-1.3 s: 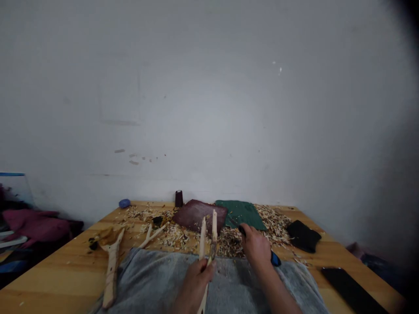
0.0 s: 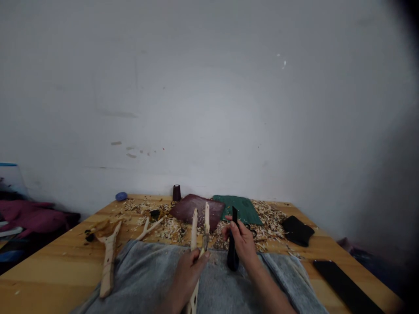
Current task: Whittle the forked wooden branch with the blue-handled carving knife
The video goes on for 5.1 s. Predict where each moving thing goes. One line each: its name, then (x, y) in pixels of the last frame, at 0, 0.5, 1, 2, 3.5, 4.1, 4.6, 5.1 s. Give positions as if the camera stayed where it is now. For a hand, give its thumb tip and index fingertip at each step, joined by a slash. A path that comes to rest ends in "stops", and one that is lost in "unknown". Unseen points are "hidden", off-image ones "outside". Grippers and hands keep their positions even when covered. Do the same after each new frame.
blue-handled carving knife: (234, 235) (232, 238) (226, 245) (226, 245) (229, 240) (222, 244) stops
right hand: (233, 223)/(226, 218) (227, 227)/(220, 223) (219, 246)/(215, 240) (220, 242)/(217, 239) (218, 234)/(213, 228) (217, 244)/(214, 241) stops

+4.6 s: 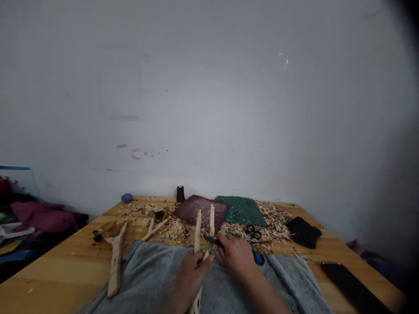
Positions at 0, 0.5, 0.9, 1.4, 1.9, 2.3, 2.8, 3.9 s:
blue-handled carving knife: (228, 247) (227, 246) (228, 244) (252, 236) (236, 240) (231, 244) (235, 239) (234, 233)
left hand: (210, 256)/(206, 270) (212, 256)/(206, 271) (213, 256)/(207, 271) (210, 251)/(206, 269) (208, 251)/(211, 257) (206, 250)/(205, 262) (212, 259)/(215, 260) (217, 264)/(214, 262)
right hand: (222, 247)/(219, 242) (222, 247)/(219, 242) (223, 244)/(221, 238) (243, 228)/(242, 227) (226, 232)/(222, 229) (221, 238)/(213, 234) (226, 232)/(218, 224) (231, 231)/(224, 231)

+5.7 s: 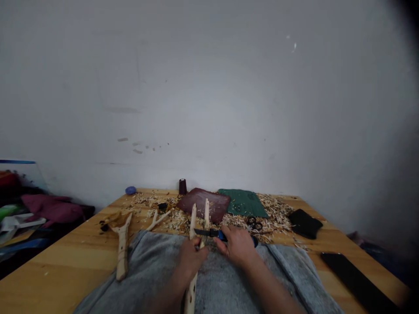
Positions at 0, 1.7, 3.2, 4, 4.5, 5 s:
blue-handled carving knife: (222, 235) (221, 236) (232, 226) (222, 234) (225, 231) (238, 220)
left hand: (207, 248)/(207, 250) (208, 246)/(204, 252) (209, 242)/(207, 248) (211, 242)/(205, 249) (214, 241)/(209, 246) (209, 242)/(205, 248)
right hand: (216, 237)/(223, 235) (215, 238)/(221, 236) (227, 225)/(230, 227) (215, 236)/(221, 236) (218, 234)/(225, 231) (234, 221)/(239, 224)

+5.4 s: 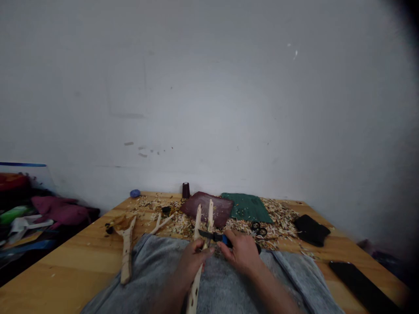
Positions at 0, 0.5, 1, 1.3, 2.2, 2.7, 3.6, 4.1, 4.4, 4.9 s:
blue-handled carving knife: (225, 240) (226, 238) (233, 232) (247, 223) (225, 239) (228, 237) (237, 229) (226, 238) (226, 237) (231, 236)
right hand: (220, 241)/(225, 241) (220, 241)/(226, 239) (231, 232)/(237, 231) (241, 223)/(247, 229) (219, 242)/(226, 241) (222, 239)/(229, 237) (231, 230)/(235, 230) (221, 240)/(225, 239) (221, 240)/(226, 238) (223, 239)/(230, 235)

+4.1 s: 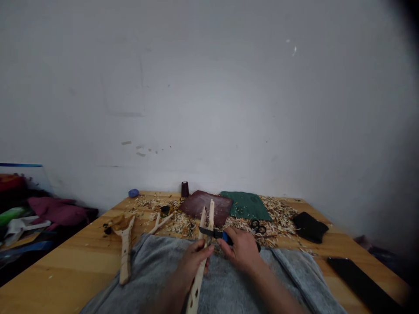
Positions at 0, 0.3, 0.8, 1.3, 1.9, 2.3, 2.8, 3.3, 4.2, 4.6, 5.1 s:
blue-handled carving knife: (225, 236) (226, 236) (231, 234) (251, 218) (227, 236) (245, 221) (231, 233) (226, 236) (225, 239) (224, 238) (228, 234)
right hand: (220, 239)/(225, 238) (220, 238)/(225, 237) (223, 238)/(230, 234) (246, 219)/(250, 222) (221, 240)/(227, 237) (240, 222)/(246, 225) (225, 235)/(230, 234) (220, 240)/(226, 237) (219, 241)/(225, 241) (218, 241)/(226, 239) (222, 238)/(230, 235)

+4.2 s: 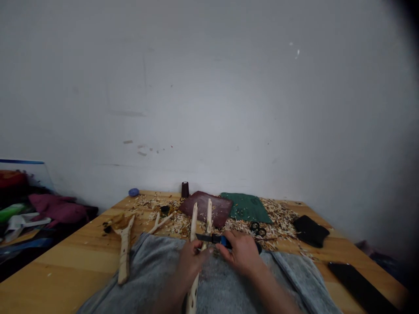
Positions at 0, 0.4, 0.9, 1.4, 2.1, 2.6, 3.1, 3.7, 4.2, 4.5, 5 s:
blue-handled carving knife: (224, 241) (224, 240) (228, 236) (249, 224) (223, 240) (224, 240) (252, 222) (225, 240) (224, 239) (226, 239) (237, 229)
left hand: (211, 248)/(208, 251) (211, 248)/(209, 252) (212, 247)/(206, 255) (211, 245)/(204, 254) (214, 245)/(208, 253) (213, 247)/(209, 254) (218, 253)/(211, 259) (212, 243)/(213, 248) (213, 245)/(212, 252) stops
right hand: (218, 243)/(225, 242) (218, 243)/(225, 241) (222, 240)/(230, 237) (243, 222)/(248, 228) (217, 243)/(224, 242) (217, 241)/(224, 241) (244, 221)/(250, 225) (219, 242)/(224, 241) (218, 242)/(225, 240) (219, 241)/(226, 237) (231, 229)/(234, 231)

